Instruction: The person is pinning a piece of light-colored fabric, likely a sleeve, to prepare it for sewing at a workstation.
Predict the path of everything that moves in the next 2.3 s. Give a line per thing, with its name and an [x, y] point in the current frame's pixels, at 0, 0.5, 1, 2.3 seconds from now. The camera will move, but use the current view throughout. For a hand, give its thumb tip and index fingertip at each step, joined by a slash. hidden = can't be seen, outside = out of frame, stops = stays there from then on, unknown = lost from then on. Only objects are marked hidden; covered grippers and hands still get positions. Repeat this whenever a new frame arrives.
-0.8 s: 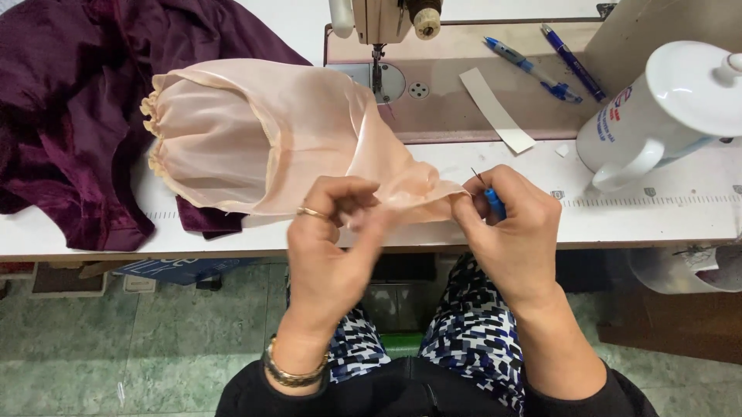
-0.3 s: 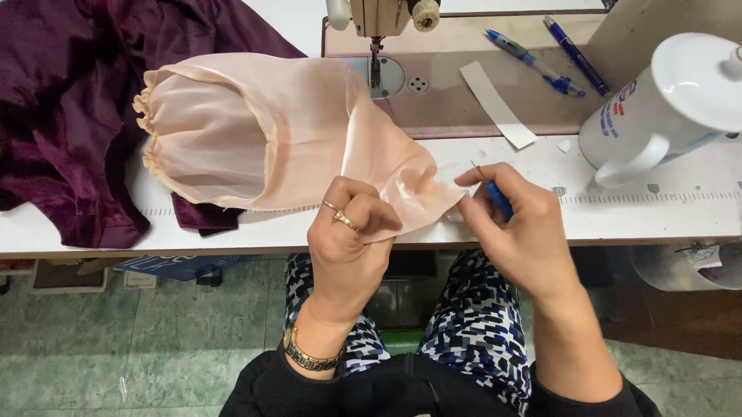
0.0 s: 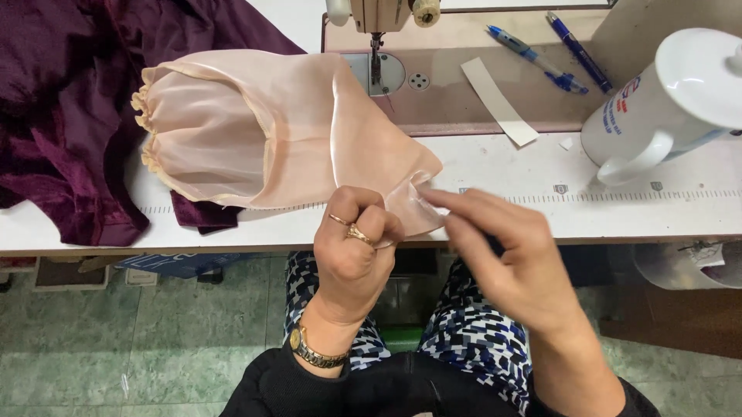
blue seam ripper: [488, 206] [471, 229] [487, 206] [480, 191]
left hand: [377, 211]/[392, 229] [389, 215]/[397, 242] [409, 227]/[387, 210] [378, 217]/[379, 194]
right hand: [451, 218]/[426, 191] [425, 215]/[418, 204] [448, 202]/[458, 204] [446, 183]/[449, 185]

